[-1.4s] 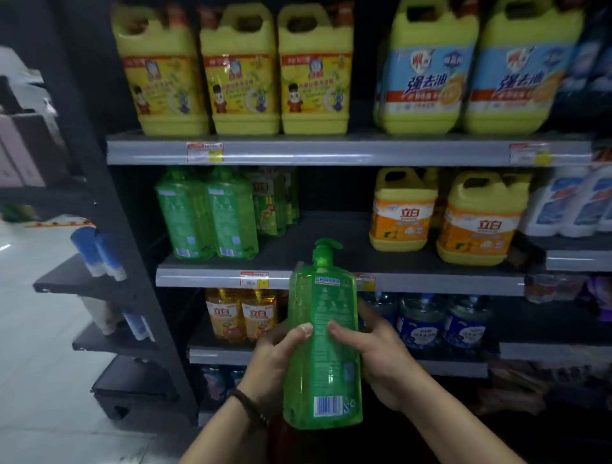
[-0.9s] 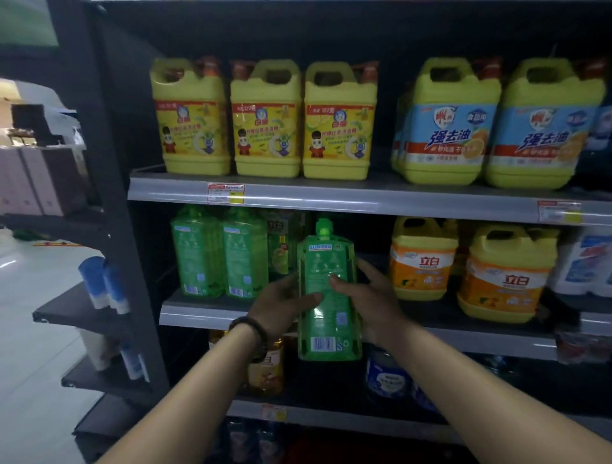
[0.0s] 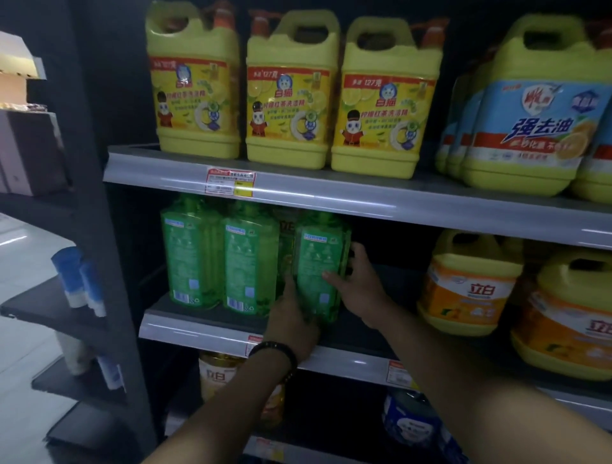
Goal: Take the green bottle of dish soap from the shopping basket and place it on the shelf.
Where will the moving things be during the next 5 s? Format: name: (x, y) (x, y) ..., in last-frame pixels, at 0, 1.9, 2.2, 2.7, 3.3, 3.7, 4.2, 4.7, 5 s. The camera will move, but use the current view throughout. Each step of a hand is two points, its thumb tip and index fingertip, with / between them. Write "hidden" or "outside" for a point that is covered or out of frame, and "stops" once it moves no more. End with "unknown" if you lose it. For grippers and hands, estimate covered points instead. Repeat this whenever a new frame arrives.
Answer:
green dish soap pump bottle: hidden outside outside outside outside outside (319, 432) (356, 291) (381, 285)
right hand: (324, 273)/(338, 248) outside outside outside outside outside outside/(352, 433) (354, 343)/(370, 287) (386, 330)/(396, 282)

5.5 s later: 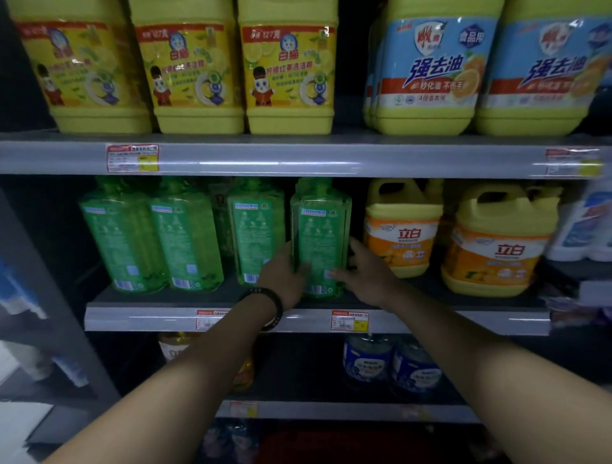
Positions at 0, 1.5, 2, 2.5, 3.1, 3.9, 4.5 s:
green dish soap pump bottle: hidden hidden outside outside (317, 459) (386, 293) (270, 249)

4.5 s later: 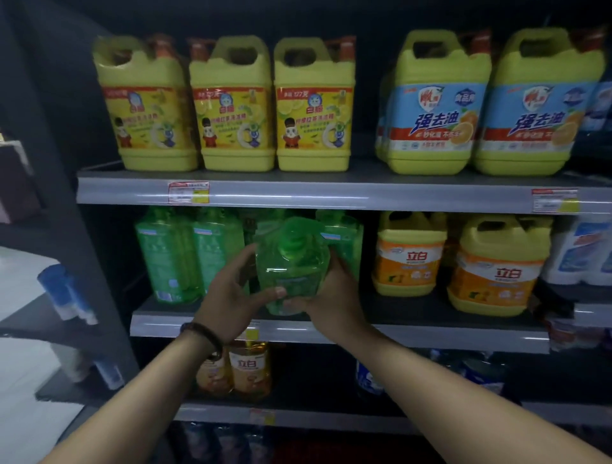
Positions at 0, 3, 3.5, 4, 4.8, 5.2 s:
green dish soap pump bottle: (292, 268) (276, 257) stops
green dish soap pump bottle: hidden outside outside (376, 386) (410, 288) (397, 269)
left hand: (279, 293)/(271, 247) outside outside (373, 394)/(365, 365) (408, 298)/(396, 279) (388, 271)/(382, 249)
right hand: (282, 307)/(302, 258) outside outside (380, 375)/(376, 351) (407, 291)/(415, 266) (397, 272)/(410, 243)

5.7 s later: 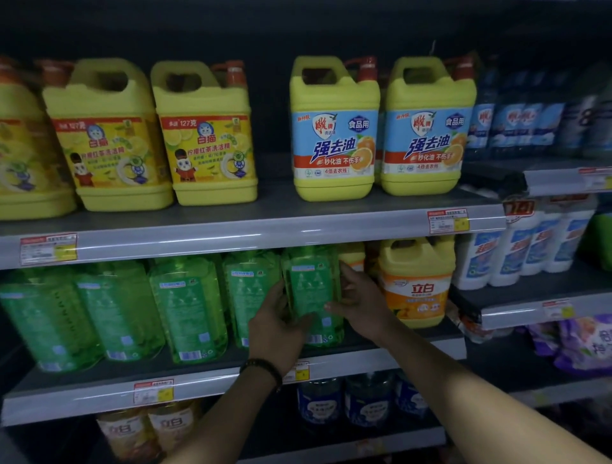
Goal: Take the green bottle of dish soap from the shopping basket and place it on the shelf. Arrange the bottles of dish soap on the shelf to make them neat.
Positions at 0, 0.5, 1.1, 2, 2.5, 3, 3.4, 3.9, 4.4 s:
yellow jug with blue label: (334, 129) (334, 129) (334, 129) (331, 135) (322, 124) (333, 138) (338, 137) (339, 125) (340, 131)
yellow jug with blue label: (427, 126) (427, 126) (427, 126) (427, 126) (427, 126) (427, 126) (427, 126) (428, 122) (419, 137)
left hand: (314, 319)/(288, 283) (297, 329)/(297, 305) (309, 176)/(300, 144) (331, 174)/(296, 121) (342, 166)/(315, 133) (322, 181)/(298, 155) (323, 172)/(308, 157) (379, 176)/(378, 154) (392, 190)/(383, 168)
right hand: (329, 307)/(331, 264) (331, 311)/(334, 289) (370, 147)/(382, 130) (329, 156)/(350, 146) (315, 142)/(343, 120) (356, 185)/(359, 143) (351, 186)/(359, 150) (415, 154)/(438, 126) (423, 157)/(448, 127)

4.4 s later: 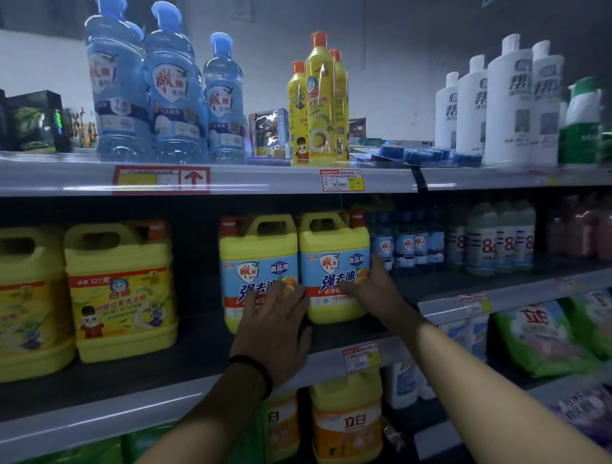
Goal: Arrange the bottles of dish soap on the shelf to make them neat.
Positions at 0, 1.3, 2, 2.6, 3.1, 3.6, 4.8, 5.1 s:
yellow jug with cartoon label: (122, 292) (122, 292) (122, 292) (122, 292) (114, 295) (85, 304) (122, 287) (110, 285)
left hand: (308, 331)/(302, 304) (310, 331)/(312, 308) (206, 339)/(207, 326) (91, 351)/(91, 325) (101, 359)/(97, 313) (107, 339)/(69, 307) (84, 341)/(92, 327) (39, 341)/(48, 328)
right hand: (337, 289)/(356, 260) (320, 296)/(357, 258) (302, 301)/(302, 297) (140, 317)/(173, 286) (110, 331)/(158, 295) (106, 332)/(114, 314) (126, 333)/(171, 264) (80, 333)/(121, 286)

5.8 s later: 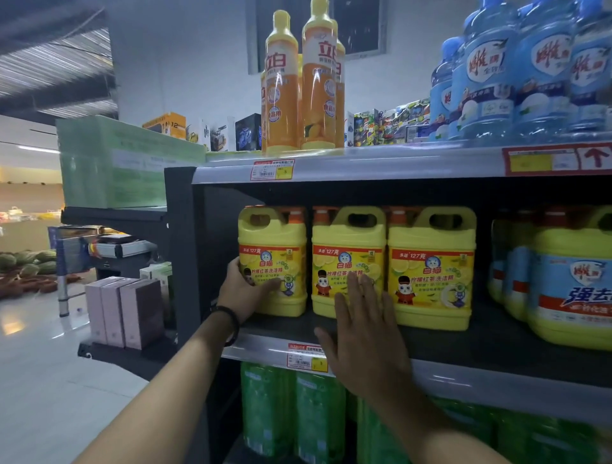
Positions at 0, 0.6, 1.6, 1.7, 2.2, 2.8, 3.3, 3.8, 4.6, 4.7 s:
yellow jug with cartoon label: (273, 261) (272, 266) (294, 269) (293, 268) (272, 261) (273, 260) (275, 261) (275, 261) hidden hidden
left hand: (280, 285)/(250, 260) (285, 278)/(246, 272) (322, 287)/(267, 242) (326, 284)/(264, 241) (305, 274)/(240, 240) (305, 302)/(274, 274) (378, 452)/(371, 419) outside outside outside
right hand: (317, 327)/(345, 295) (316, 326)/(341, 291) (317, 328)/(344, 308) (317, 327)/(344, 307) (316, 326)/(342, 303) (319, 326)/(342, 306) (423, 405)/(420, 374) outside outside outside

